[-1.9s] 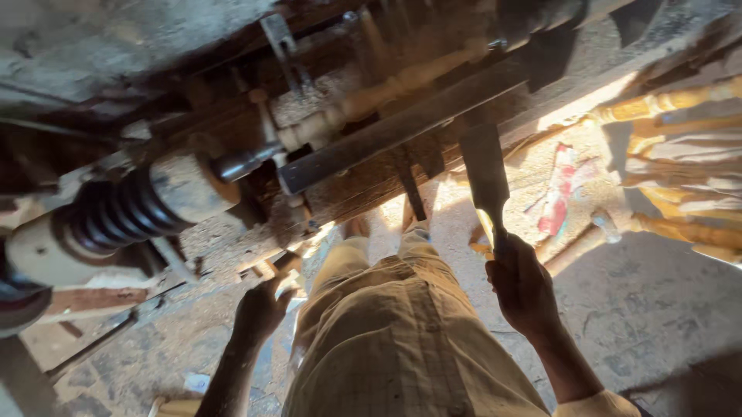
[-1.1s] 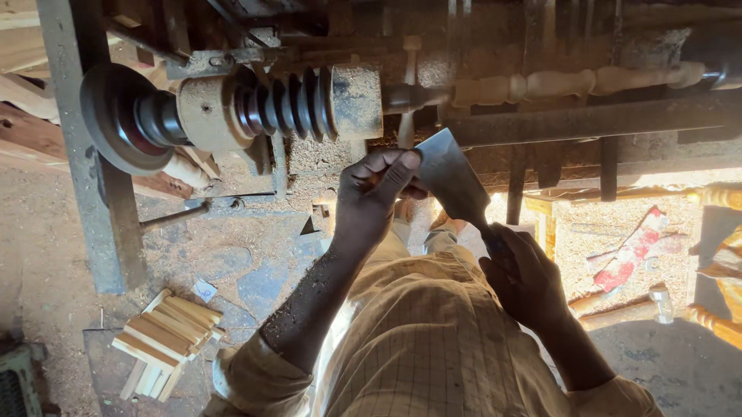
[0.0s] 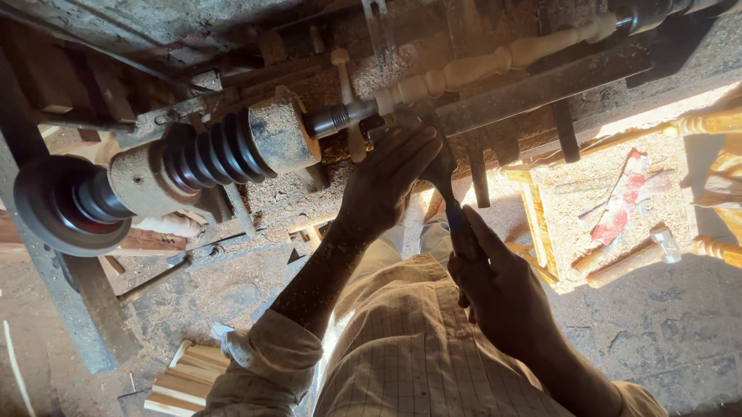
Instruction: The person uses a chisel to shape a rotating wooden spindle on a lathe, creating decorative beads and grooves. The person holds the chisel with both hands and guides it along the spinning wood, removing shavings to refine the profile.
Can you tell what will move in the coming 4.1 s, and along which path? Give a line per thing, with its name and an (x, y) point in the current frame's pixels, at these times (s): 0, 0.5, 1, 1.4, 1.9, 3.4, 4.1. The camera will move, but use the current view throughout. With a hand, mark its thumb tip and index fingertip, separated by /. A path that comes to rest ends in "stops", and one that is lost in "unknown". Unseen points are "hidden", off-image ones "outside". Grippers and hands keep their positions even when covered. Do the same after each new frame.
wide flat chisel with blue-banded handle: (450, 202) (464, 191) (498, 168) (497, 160) (441, 197) (489, 191) (516, 147)
left hand: (419, 165)/(436, 142) (433, 165)/(443, 141) (453, 153)/(457, 131) (441, 157)/(450, 127) (416, 172)/(431, 138) (443, 174)/(449, 144) (456, 146)/(462, 116)
right hand: (454, 262)/(465, 208) (476, 249)/(476, 199) (538, 211)/(523, 178) (535, 196)/(520, 164) (442, 283)/(449, 203) (534, 253)/(509, 198) (575, 182)/(537, 156)

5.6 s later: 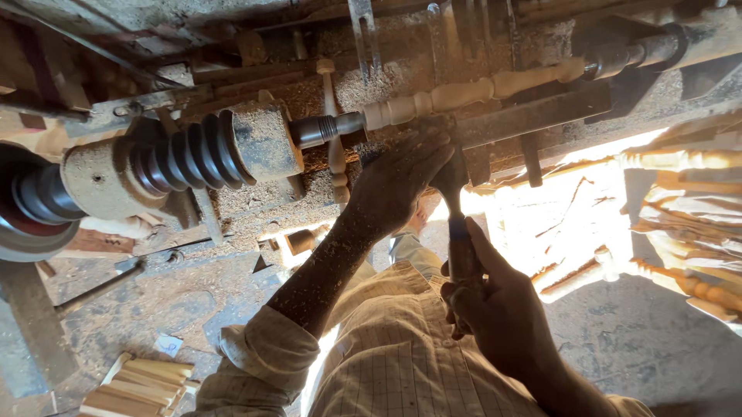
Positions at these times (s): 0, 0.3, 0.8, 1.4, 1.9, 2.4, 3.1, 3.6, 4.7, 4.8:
wide flat chisel with blue-banded handle: (454, 208) (444, 210) (407, 204) (483, 209) (465, 202) (428, 206) (430, 203) (460, 200) (467, 193) (463, 196)
left hand: (424, 173)/(449, 149) (429, 176)/(446, 150) (423, 172)/(435, 147) (454, 181)/(473, 157) (433, 175)/(460, 148) (431, 167)/(450, 145) (413, 162)/(443, 144) (420, 160)/(448, 138) (432, 159)/(454, 132) (432, 161)/(455, 133)
right hand: (444, 283)/(464, 215) (424, 285)/(448, 210) (352, 281)/(411, 188) (484, 271)/(489, 217) (464, 276)/(472, 201) (389, 271)/(440, 195) (403, 277)/(438, 192) (464, 262)/(468, 200) (474, 257)/(478, 198) (466, 261)/(471, 203)

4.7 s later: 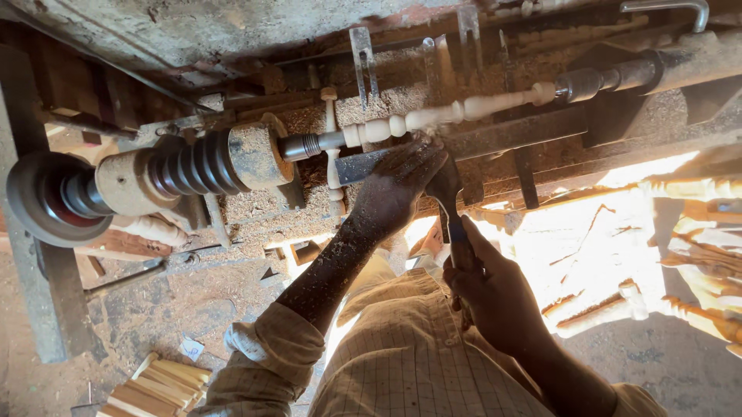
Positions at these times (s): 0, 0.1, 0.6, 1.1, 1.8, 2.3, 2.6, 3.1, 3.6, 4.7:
wide flat chisel with blue-banded handle: (451, 212) (447, 214) (427, 222) (436, 224) (469, 207) (459, 212) (465, 211) (497, 209) (527, 172) (507, 203)
left hand: (424, 180)/(442, 154) (424, 182)/(443, 155) (421, 181)/(440, 159) (420, 182)/(444, 165) (432, 182)/(447, 158) (428, 185)/(445, 158) (425, 185)/(442, 160) (454, 188)/(469, 160) (481, 177)/(475, 153) (473, 178)/(492, 149)
right hand: (450, 273)/(460, 217) (441, 276)/(453, 221) (394, 273)/(428, 220) (409, 275)/(448, 218) (478, 265)/(476, 213) (463, 270)/(467, 212) (478, 264)/(475, 209) (522, 261)/(523, 226) (570, 200)/(554, 177) (508, 258)/(529, 211)

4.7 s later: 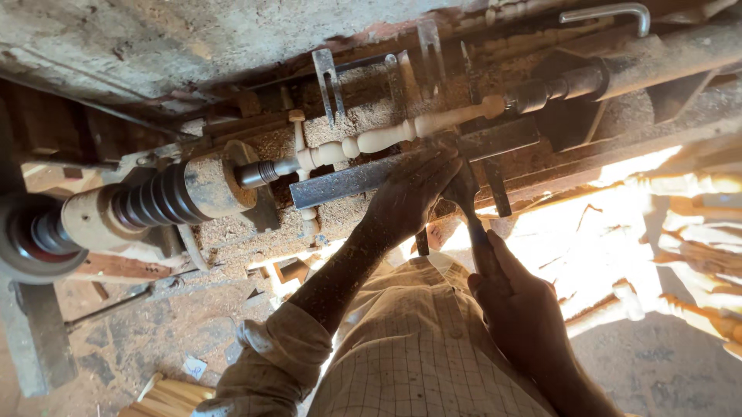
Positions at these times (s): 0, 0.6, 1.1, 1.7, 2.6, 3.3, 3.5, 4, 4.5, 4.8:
wide flat chisel with blue-banded handle: (471, 215) (442, 225) (420, 224) (481, 209) (475, 208) (504, 201) (498, 204) (508, 199) (501, 200) (495, 204)
left hand: (441, 191)/(455, 161) (435, 191)/(453, 167) (427, 189)/(444, 168) (453, 184)/(462, 161) (434, 191)/(447, 162) (460, 175)/(481, 154) (461, 181)/(480, 156) (466, 174)/(482, 151) (464, 176)/(480, 150) (458, 174)/(476, 152)
right hand: (469, 273)/(489, 224) (419, 287)/(454, 238) (377, 275)/(428, 212) (496, 268)/(490, 211) (486, 267)/(483, 211) (510, 260)/(516, 206) (500, 261)/(513, 211) (515, 256)/(514, 204) (513, 262)/(511, 201) (505, 262)/(506, 207)

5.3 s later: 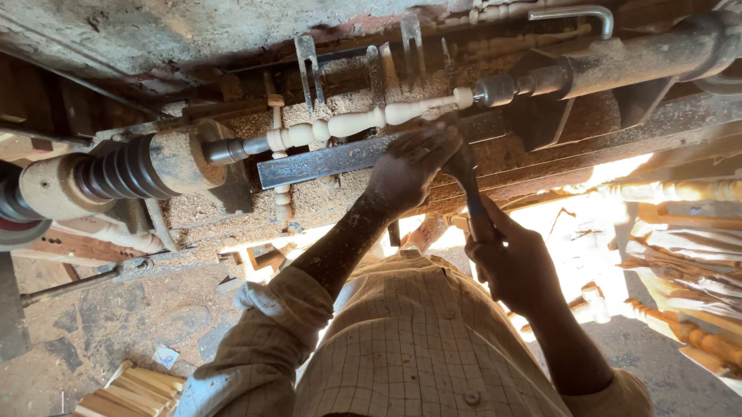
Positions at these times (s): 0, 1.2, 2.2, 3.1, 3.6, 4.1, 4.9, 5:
wide flat chisel with blue-banded handle: (472, 192) (511, 133) (498, 155) stops
long narrow dark chisel: (394, 233) (394, 233) (412, 249) (423, 337) (399, 297) (377, 292) (414, 287) (436, 272)
left hand: (438, 164)/(459, 142) (369, 108)/(369, 82) (344, 252)/(343, 238) (340, 231)/(372, 241) (385, 204)/(400, 178) (388, 177)/(412, 163) (398, 182)/(408, 157) (404, 181)/(407, 156)
right hand: (472, 247)/(472, 195) (477, 167)/(490, 148) (428, 303)/(434, 310) (485, 362)/(482, 365) (428, 371)/(425, 372) (393, 390)/(426, 349) (449, 394)/(469, 341) (490, 381)/(504, 334)

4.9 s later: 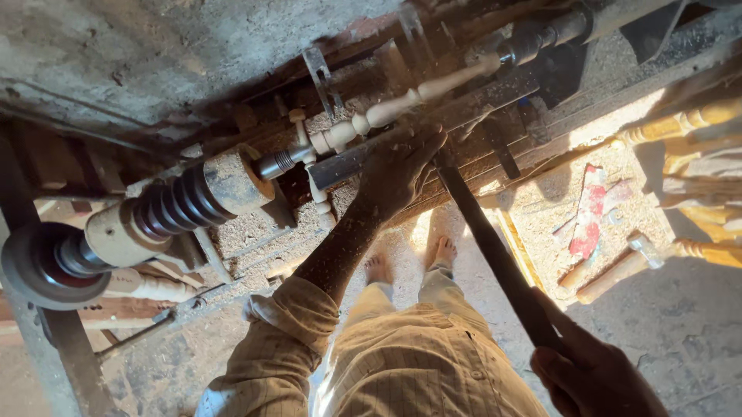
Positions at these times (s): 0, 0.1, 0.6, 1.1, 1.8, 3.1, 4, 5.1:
long narrow dark chisel: (493, 249) (507, 231) (519, 221) (472, 254) (572, 174) (474, 254) (477, 255) (523, 236)
left hand: (434, 164)/(441, 135) (441, 161)/(441, 134) (444, 166)/(437, 136) (427, 158)/(444, 132) (457, 149)/(444, 125) (436, 151)/(449, 122) (441, 153)/(454, 125) (464, 140)/(477, 112)
right hand: (537, 361)/(540, 306) (575, 339)/(573, 291) (614, 325)/(600, 277) (501, 370)/(519, 318) (697, 257)/(654, 214) (495, 363)/(522, 313) (489, 359)/(518, 312) (548, 333)/(573, 290)

